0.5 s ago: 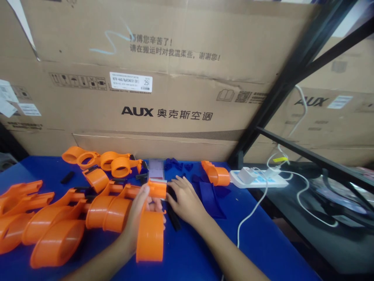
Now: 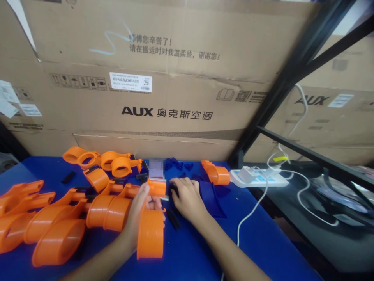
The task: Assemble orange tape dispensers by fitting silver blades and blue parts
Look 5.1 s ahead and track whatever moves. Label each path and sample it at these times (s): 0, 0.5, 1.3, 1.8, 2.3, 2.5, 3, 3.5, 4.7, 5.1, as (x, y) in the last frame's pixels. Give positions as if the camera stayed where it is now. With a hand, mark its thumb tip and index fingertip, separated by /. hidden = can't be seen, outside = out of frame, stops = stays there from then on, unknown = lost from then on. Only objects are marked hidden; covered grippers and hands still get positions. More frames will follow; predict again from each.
orange tape dispenser: (151, 225) (156, 227) (158, 229) (151, 219) (151, 220) (151, 221) (151, 221) (152, 221) (158, 230) (159, 231)
black plastic clip: (174, 188) (167, 185) (162, 185) (153, 180) (154, 181) (155, 181) (155, 181) (155, 181) (152, 184) (151, 186)
small blue plastic part: hidden hidden hidden hidden hidden hidden hidden (178, 180) (165, 188) (163, 189)
left hand: (149, 184)/(157, 203) (155, 186)/(161, 193) (157, 186)/(161, 191) (147, 182)/(159, 199) (147, 183)/(158, 200) (147, 183)/(158, 200) (148, 184)/(158, 200) (148, 183)/(157, 199) (153, 184)/(152, 190) (159, 189)/(155, 187)
right hand: (175, 188)/(170, 184) (171, 191)/(166, 181) (173, 192)/(166, 186) (179, 182)/(182, 170) (177, 182)/(176, 174) (177, 184)/(175, 181) (178, 184)/(176, 184) (178, 182)/(175, 180) (170, 191)/(168, 189) (170, 196)/(163, 185)

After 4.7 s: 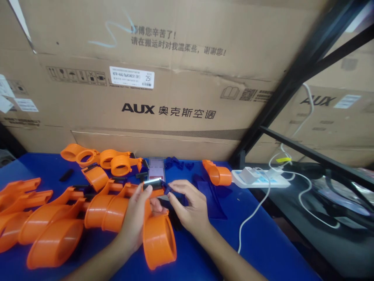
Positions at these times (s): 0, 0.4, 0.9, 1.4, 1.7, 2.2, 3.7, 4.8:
orange tape dispenser: (158, 232) (160, 233) (159, 235) (161, 233) (160, 235) (161, 246) (163, 234) (159, 231)
black plastic clip: (153, 184) (152, 186) (153, 186) (152, 186) (154, 186) (163, 194) hidden hidden
small blue plastic part: (166, 188) (164, 190) (164, 191) (163, 190) (164, 191) (174, 202) (164, 193) (154, 187)
left hand: (154, 184)/(152, 190) (160, 190)/(156, 187) (161, 190)/(158, 190) (160, 189)/(156, 188) (163, 194)/(158, 188) (171, 206)/(166, 186) (165, 195)/(165, 186) (155, 187)/(170, 192)
right hand: (171, 191)/(169, 189) (171, 197)/(165, 186) (171, 197)/(166, 186) (171, 198)/(163, 185) (173, 195)/(167, 186) (177, 194)/(165, 179) (168, 192)/(171, 186) (188, 195)/(183, 179)

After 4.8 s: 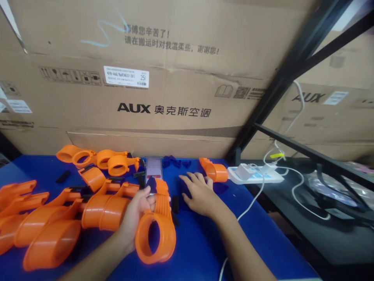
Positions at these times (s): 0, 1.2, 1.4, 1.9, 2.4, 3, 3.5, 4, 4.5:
orange tape dispenser: (157, 228) (157, 228) (159, 227) (158, 222) (164, 215) (167, 209) (168, 207) (155, 191) (162, 186)
large translucent blue cover: (185, 190) (182, 190) (178, 193) (169, 190) (170, 189) (169, 188) (170, 188) (172, 195) (170, 200)
left hand: (152, 186)/(167, 190) (155, 186)/(165, 191) (153, 186)/(162, 190) (152, 183)/(159, 182) (155, 188)/(151, 176) (154, 187)/(149, 175) (155, 189)/(149, 175) (152, 194)/(148, 174) (161, 195)/(150, 178)
right hand: (186, 192)/(180, 176) (181, 176)/(176, 169) (177, 180)/(176, 171) (164, 198)/(163, 179) (168, 189)/(165, 178) (168, 189)/(165, 178) (168, 190)/(166, 178) (163, 206)/(167, 179) (163, 207)/(164, 181)

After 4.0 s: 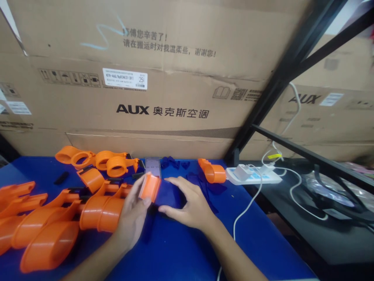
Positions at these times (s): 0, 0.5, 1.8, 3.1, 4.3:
orange tape dispenser: (153, 192) (160, 187) (169, 204) (166, 178) hidden
orange tape dispenser: (112, 212) (112, 212) (112, 212) (117, 210) (110, 201)
left hand: (150, 195)/(147, 175) (158, 195)/(148, 179) (173, 229)/(159, 182) (126, 220)/(122, 195) (124, 215)/(110, 187)
right hand: (160, 206)/(164, 179) (160, 208)/(162, 182) (181, 177)/(175, 190) (182, 170)/(169, 191) (126, 207)/(124, 209)

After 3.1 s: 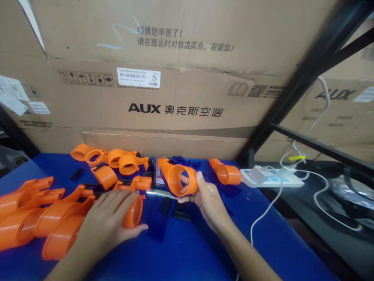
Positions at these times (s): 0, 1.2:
orange tape dispenser: (131, 208) (126, 198)
left hand: (139, 218)/(135, 193) (138, 213)/(127, 185)
right hand: (197, 171)/(183, 191) (140, 205)/(138, 207)

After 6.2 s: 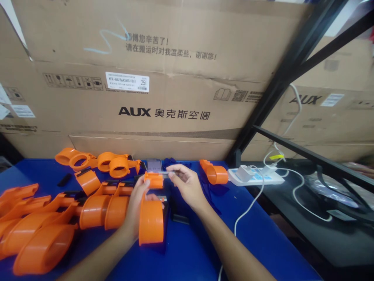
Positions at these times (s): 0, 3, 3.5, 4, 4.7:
orange tape dispenser: hidden (152, 238) (152, 239) (149, 236) (160, 227)
silver blade: (163, 173) (160, 181) (162, 181) (157, 178) (146, 178)

